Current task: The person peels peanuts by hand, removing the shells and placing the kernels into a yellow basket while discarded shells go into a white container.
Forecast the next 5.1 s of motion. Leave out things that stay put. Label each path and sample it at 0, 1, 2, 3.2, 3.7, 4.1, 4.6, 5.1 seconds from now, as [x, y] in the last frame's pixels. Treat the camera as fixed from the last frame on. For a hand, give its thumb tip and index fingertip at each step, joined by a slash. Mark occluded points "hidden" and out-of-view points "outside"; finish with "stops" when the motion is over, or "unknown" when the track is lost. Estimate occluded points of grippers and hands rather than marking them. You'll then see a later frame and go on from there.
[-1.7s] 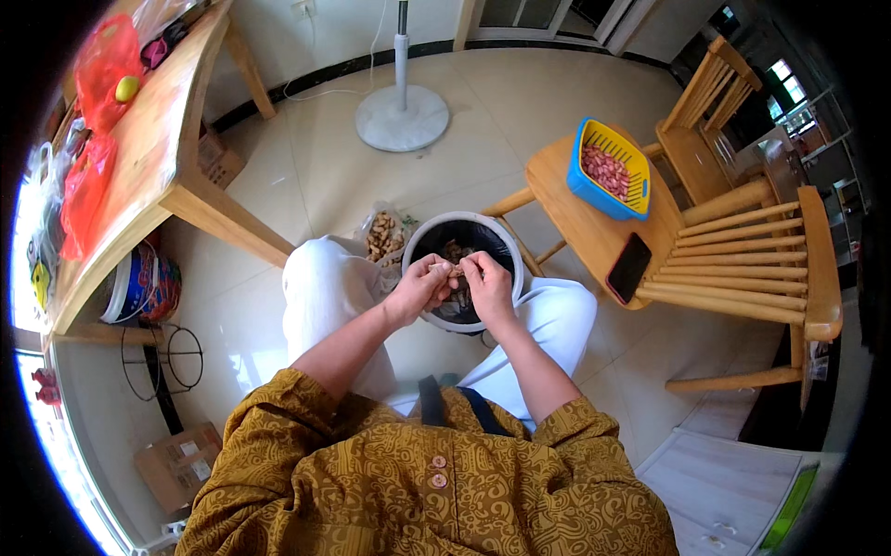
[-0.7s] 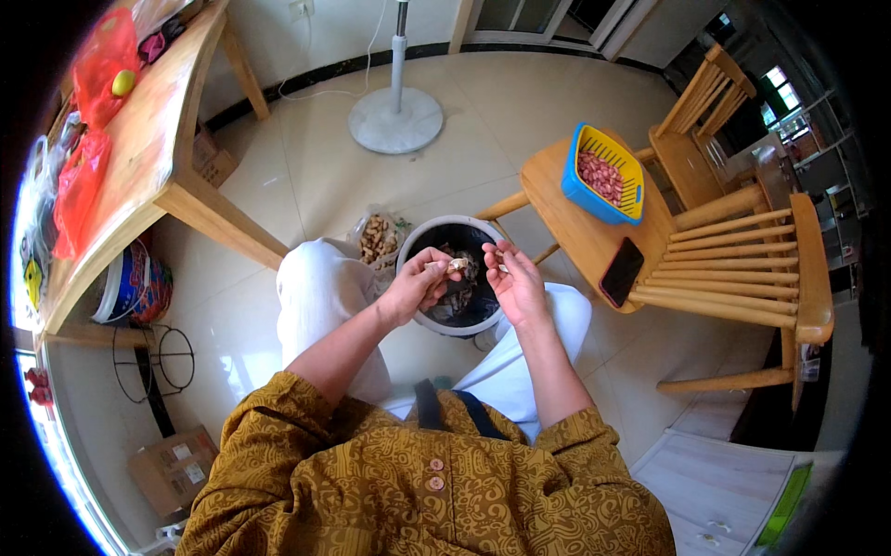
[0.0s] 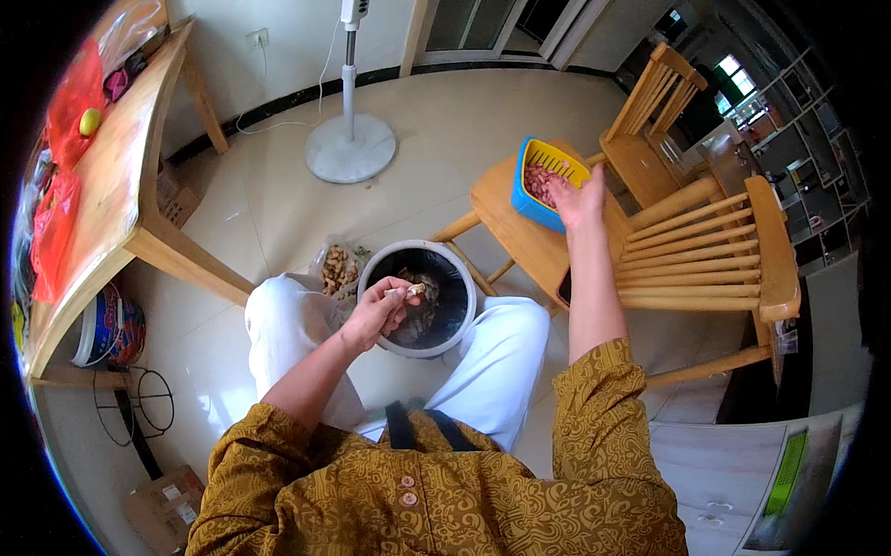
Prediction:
left hand: [403, 288]/[408, 289] [395, 279]/[410, 304] [400, 286]/[406, 293] [408, 284]/[406, 314] [408, 286]/[405, 318] [405, 287]/[410, 311] stops
right hand: [598, 166]/[571, 165] [420, 293]/[420, 285] [427, 286]/[428, 267] [416, 294]/[412, 296] [410, 295]/[409, 301] [414, 288]/[408, 298] [412, 293]/[409, 288] [417, 295]/[415, 291]

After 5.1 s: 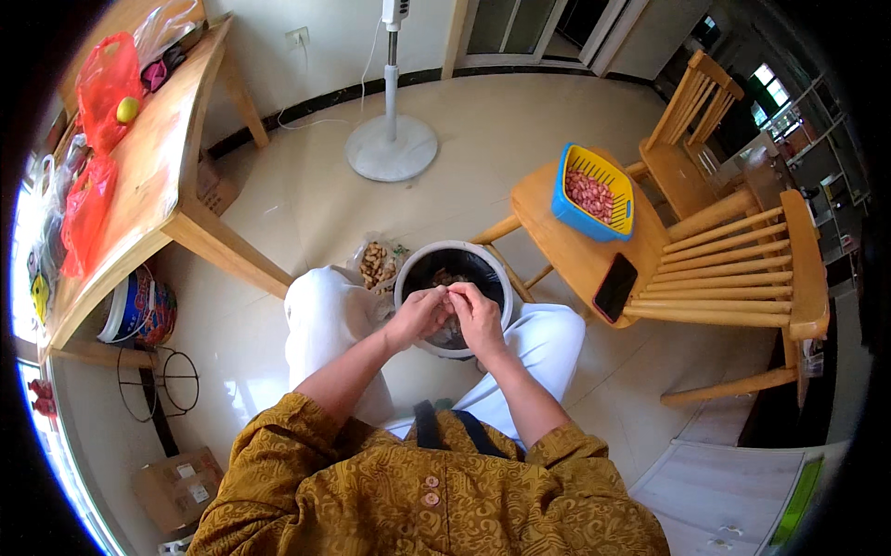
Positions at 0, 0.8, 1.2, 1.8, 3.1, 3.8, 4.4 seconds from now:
peanut pod: hidden hidden hidden [444, 297] [456, 283] [444, 294] [448, 286]
left hand: [443, 286]/[448, 309] [440, 288]/[448, 294] [444, 298]/[451, 286] [436, 289]/[446, 284] [444, 285]/[448, 289] stops
right hand: [455, 295]/[453, 291] [495, 272]/[490, 271] [612, 188]/[613, 181] [447, 298]/[447, 293] [454, 290]/[450, 291] [448, 298]/[450, 310] [451, 290]/[449, 303]

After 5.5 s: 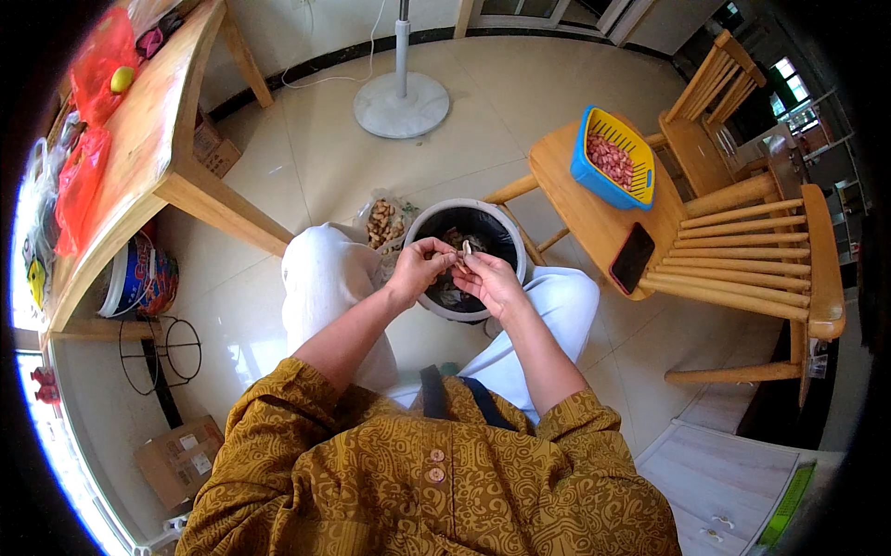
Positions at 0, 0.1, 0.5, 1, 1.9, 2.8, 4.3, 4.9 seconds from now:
right hand: [469, 255]/[459, 256] [468, 255]/[460, 256] [466, 257]/[459, 256] [470, 258]/[466, 256] [475, 252]/[472, 247] [483, 246]/[478, 246] [479, 245]/[470, 247] [459, 256]/[451, 256]

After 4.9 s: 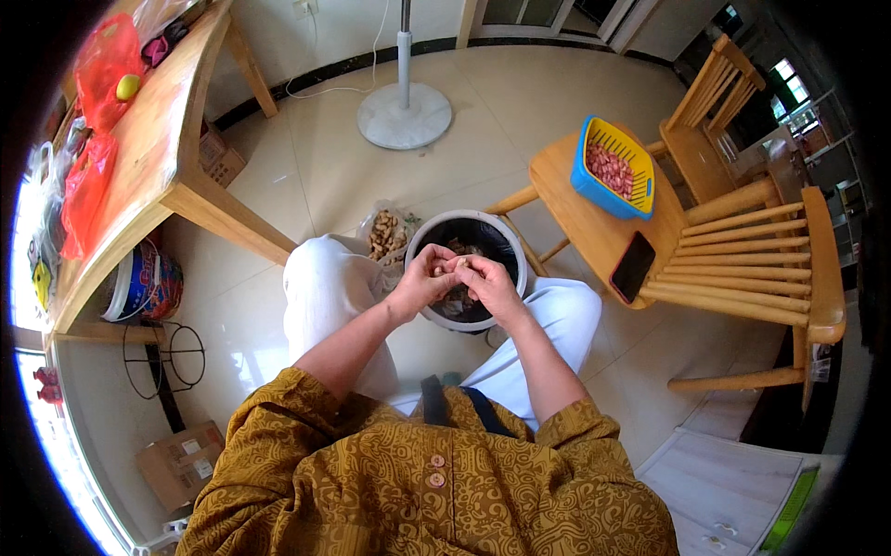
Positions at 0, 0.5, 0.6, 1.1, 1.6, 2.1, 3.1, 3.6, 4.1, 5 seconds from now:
peanut pod: [455, 263] [455, 268] [455, 269] [455, 275] [464, 272] [460, 285] [450, 261] [445, 250] [457, 265] [460, 259]
left hand: [460, 267]/[456, 259] [463, 275]/[457, 284] [461, 273]/[458, 283] [453, 256]/[454, 283] [455, 265]/[456, 289] [472, 299]/[461, 299] [436, 254]/[455, 277] [434, 254]/[455, 262] [447, 251]/[453, 261] [455, 259]/[456, 259]
right hand: [460, 267]/[453, 267] [455, 279]/[454, 278] [456, 277]/[456, 279] [456, 276]/[457, 277] [457, 281]/[455, 288] [458, 292]/[458, 294] [446, 266]/[444, 268] [447, 254]/[445, 263] [469, 253]/[459, 255] [467, 258]/[465, 262]

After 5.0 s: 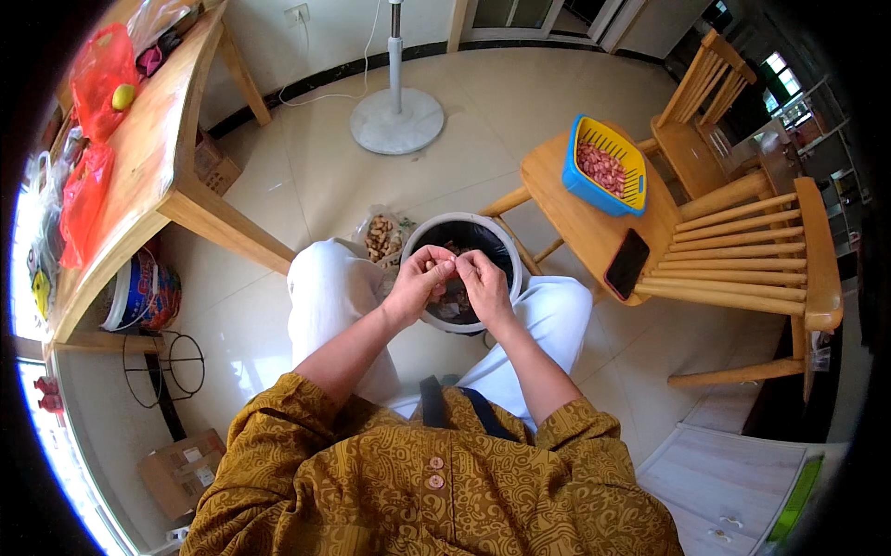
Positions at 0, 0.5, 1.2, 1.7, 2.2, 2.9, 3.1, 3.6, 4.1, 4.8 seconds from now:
left hand: [449, 261]/[450, 262] [450, 262]/[452, 273] [447, 261]/[444, 282] [452, 267]/[453, 287] [440, 257]/[443, 278] [447, 271]/[438, 279] [447, 265]/[442, 277] [433, 252]/[425, 279] [441, 254]/[448, 271] [437, 259]/[436, 279]
right hand: [461, 260]/[459, 264] [459, 264]/[461, 260] [455, 272]/[458, 278] [468, 262]/[462, 283] [458, 264]/[454, 276] [457, 273]/[448, 273] [460, 274]/[451, 269] [579, 204]/[565, 202] [633, 169]/[622, 164] [623, 180]/[582, 191]

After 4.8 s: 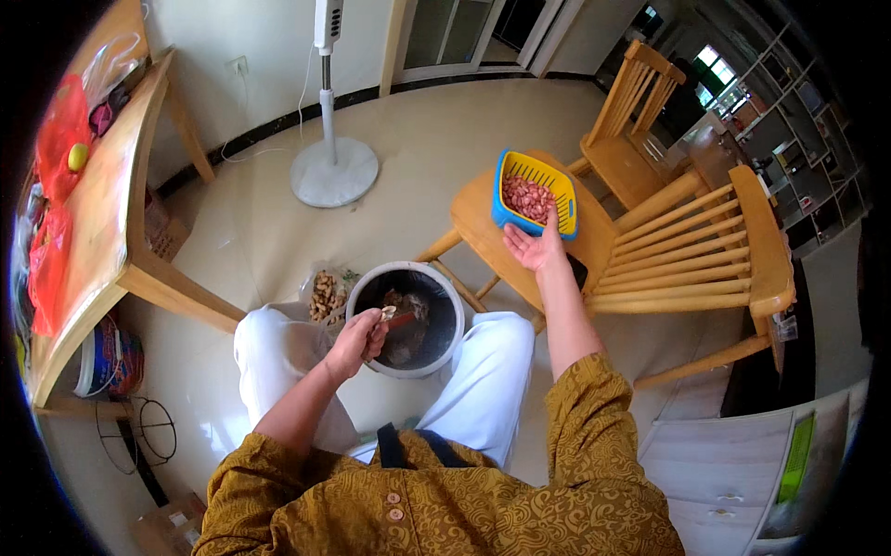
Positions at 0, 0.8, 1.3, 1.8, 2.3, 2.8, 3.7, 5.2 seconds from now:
yellow and blue basket: [535, 195] [522, 210] stops
left hand: [378, 311]/[379, 330] [382, 309]/[379, 331] [391, 316]/[393, 335] [387, 307]/[396, 323] [386, 308]/[390, 325] [386, 309]/[389, 329] [392, 311]/[399, 319] [391, 303]/[407, 304]
right hand: [553, 207]/[515, 224] [525, 232]/[506, 235] [397, 311]/[401, 317] [411, 296]/[408, 297] [397, 322]/[393, 306] [395, 323]/[399, 320] [409, 303]/[409, 292] [508, 228]/[511, 217]

